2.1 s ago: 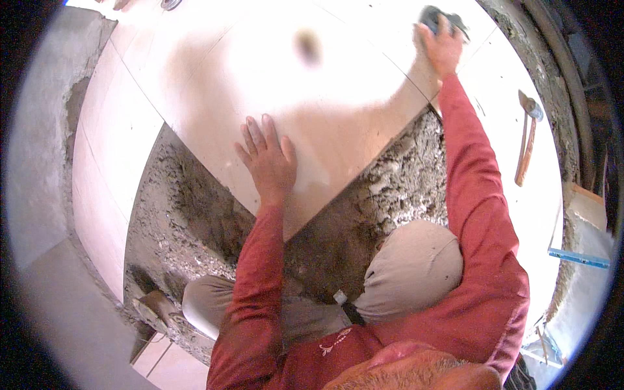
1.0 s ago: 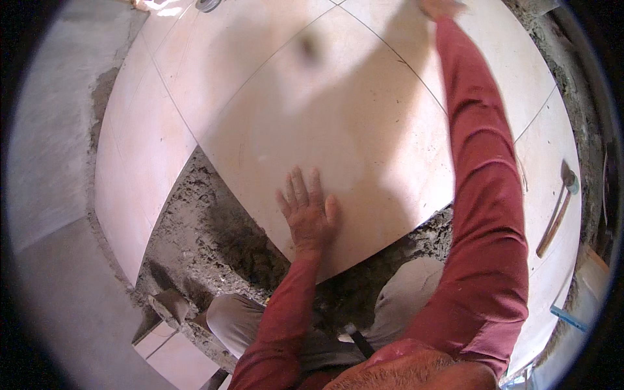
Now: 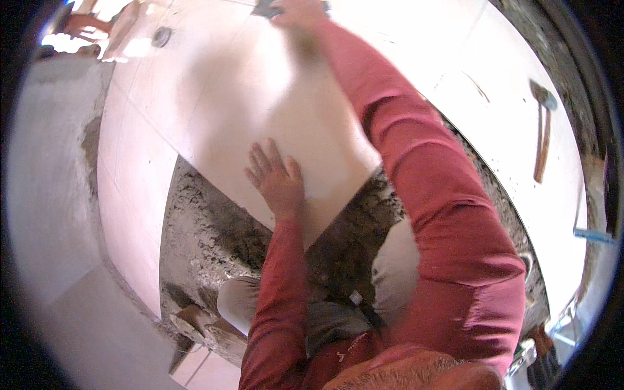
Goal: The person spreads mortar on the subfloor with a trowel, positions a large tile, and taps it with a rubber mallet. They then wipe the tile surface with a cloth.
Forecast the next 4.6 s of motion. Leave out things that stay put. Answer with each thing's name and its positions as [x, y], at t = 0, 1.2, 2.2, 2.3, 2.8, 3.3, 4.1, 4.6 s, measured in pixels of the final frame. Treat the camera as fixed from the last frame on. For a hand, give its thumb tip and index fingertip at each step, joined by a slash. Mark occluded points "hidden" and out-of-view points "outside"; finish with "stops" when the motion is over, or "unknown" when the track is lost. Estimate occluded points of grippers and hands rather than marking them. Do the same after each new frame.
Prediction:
blue-grey cloth rag: [273, 8] [527, 164] stops
rubber mallet with wooden handle: [544, 132] [542, 122] [510, 86] [476, 80] [436, 55] [440, 65] [385, 39] [207, 158]
left hand: [289, 159]/[268, 141] [385, 120]/[376, 94] [344, 86]/[342, 36] [344, 85]/[344, 33] [344, 87]/[343, 34] [351, 84]/[333, 41] [222, 138]/[188, 123] [226, 147]/[193, 119]
right hand: [281, 15]/[284, 3] [537, 155]/[541, 149] [512, 130]/[511, 134] [490, 130]/[492, 131] [445, 104]/[457, 101] [454, 112]/[461, 114] [413, 87]/[419, 92] [270, 137]/[276, 121]

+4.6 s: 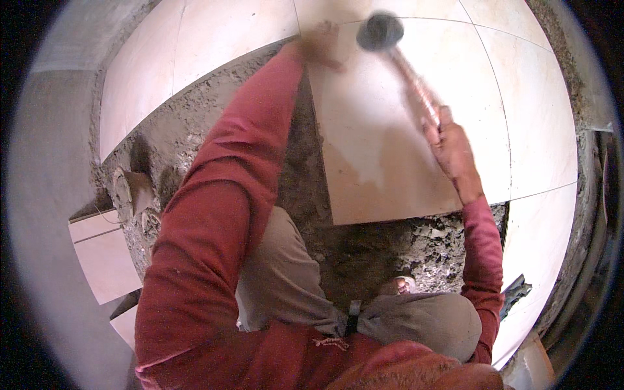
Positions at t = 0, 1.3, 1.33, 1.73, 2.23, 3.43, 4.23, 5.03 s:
rubber mallet with wooden handle: [408, 74] [377, 122] [381, 123] [379, 158] [417, 190] [437, 217] [440, 180] [484, 192]
left hand: [341, 74]/[334, 25] [337, 78]/[335, 34] [337, 82]/[335, 38] [331, 84]/[333, 44] [376, 112]/[376, 80] [380, 154]/[403, 109] [377, 173]/[406, 128] [375, 168]/[403, 120]
right hand: [429, 115]/[441, 111] [391, 182]/[403, 177] [393, 183]/[404, 180] [385, 204]/[391, 184] [412, 242]/[422, 236] [427, 254]/[435, 254] [429, 234]/[437, 233] [460, 229]/[468, 230]

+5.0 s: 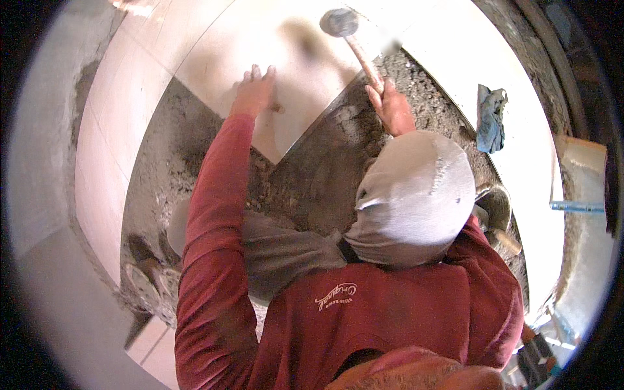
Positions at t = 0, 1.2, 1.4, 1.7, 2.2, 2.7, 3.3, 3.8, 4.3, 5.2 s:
rubber mallet with wooden handle: [358, 51] outside outside outside outside [270, 4] outside outside [206, 16] [204, 36]
left hand: [280, 112]/[271, 66] [283, 64]/[258, 31] [282, 64]/[257, 33] [283, 63]/[259, 30] [283, 64]/[260, 30] [283, 65]/[261, 31] [286, 61]/[259, 32] [281, 58]/[267, 46] [284, 54]/[267, 46] [285, 54]/[267, 43]
right hand: [368, 89]/[382, 87] outside/[337, 2] outside outside outside [283, 8]/[301, 7] outside [245, 8]/[260, 3] [216, 27]/[224, 18] [230, 40]/[237, 32]

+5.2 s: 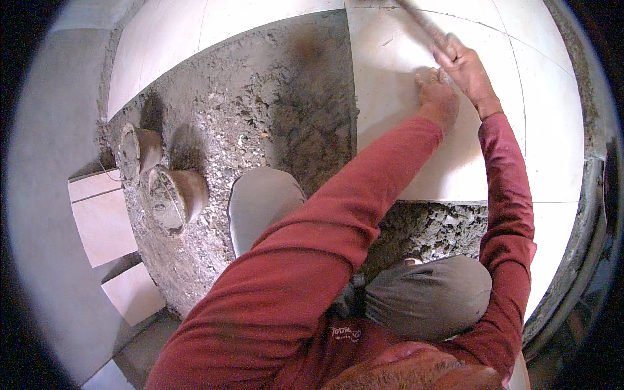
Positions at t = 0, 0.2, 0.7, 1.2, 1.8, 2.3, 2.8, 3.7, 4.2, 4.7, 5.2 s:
blue-grey cloth rag: [508, 298] [508, 298] [508, 298] [508, 298] [508, 298] [508, 298] [508, 298] [517, 282] [521, 273] outside [367, 6]
rubber mallet with wooden handle: [419, 19] [398, 12] [475, 23] [546, 82] [505, 83] [514, 78] [520, 103] [549, 226] stops
left hand: [450, 109]/[446, 81] [451, 107]/[447, 82] [449, 107]/[445, 80] [446, 113]/[440, 81] [434, 107]/[432, 68] [432, 108]/[431, 67] [438, 113]/[433, 71] [447, 117]/[441, 73] [454, 117]/[446, 77] [456, 120]/[448, 79] [449, 114]/[443, 84]
right hand: [438, 56]/[446, 52] [450, 46]/[458, 44] [488, 62]/[491, 52] [527, 116]/[530, 119] [500, 170]/[511, 167] [503, 153]/[509, 155] [509, 144]/[507, 146] [521, 267]/[530, 266] [553, 258]/[553, 258] outside outside

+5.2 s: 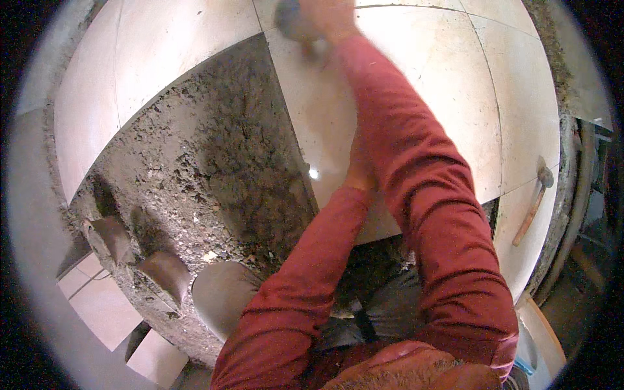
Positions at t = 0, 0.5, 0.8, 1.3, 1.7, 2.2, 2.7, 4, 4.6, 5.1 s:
blue-grey cloth rag: [293, 19] [403, 2] outside [486, 22] [499, 52] [520, 162] [538, 253] [521, 93] [536, 215] [543, 228]
left hand: [416, 138]/[404, 100] [415, 141]/[402, 94] [405, 140]/[397, 94] [402, 142]/[392, 96] [399, 136]/[391, 92] [400, 135]/[396, 95] [406, 135]/[400, 95] [400, 143]/[398, 98] [400, 132]/[396, 93] [404, 133]/[398, 92]
right hand: outside outside outside [442, 10]/[450, 3] [457, 38]/[464, 31] [487, 144]/[495, 133] [548, 218]/[548, 213] [488, 31]/[499, 33] [521, 185]/[531, 185] [547, 201]/[548, 197]

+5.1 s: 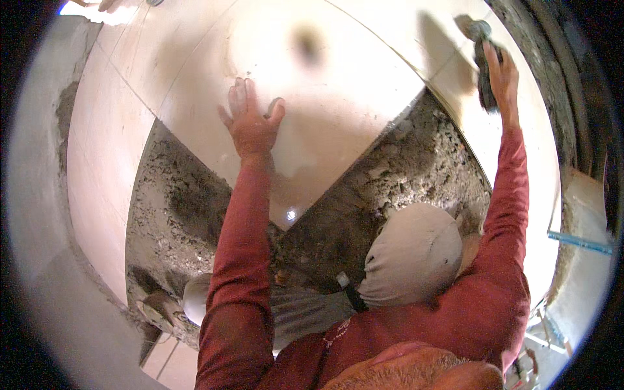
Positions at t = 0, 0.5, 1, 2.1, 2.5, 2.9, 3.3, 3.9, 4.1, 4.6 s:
blue-grey cloth rag: [486, 73] [442, 61] [394, 53] [173, 100] [122, 135] outside [138, 190] [130, 106] [194, 44] outside
left hand: [279, 103]/[247, 82] [284, 106]/[249, 82] [279, 103]/[247, 81] [282, 102]/[270, 87] [278, 101]/[264, 84] [276, 97]/[262, 84] [280, 97]/[262, 81] [283, 98]/[261, 79] [281, 106]/[261, 84] [279, 107]/[263, 84]
right hand: [487, 47]/[489, 44] outside [408, 66]/[411, 50] [184, 124]/[165, 120] [105, 121]/[96, 116] outside [129, 191]/[126, 183] [138, 114]/[130, 108] [179, 14]/[175, 9] outside

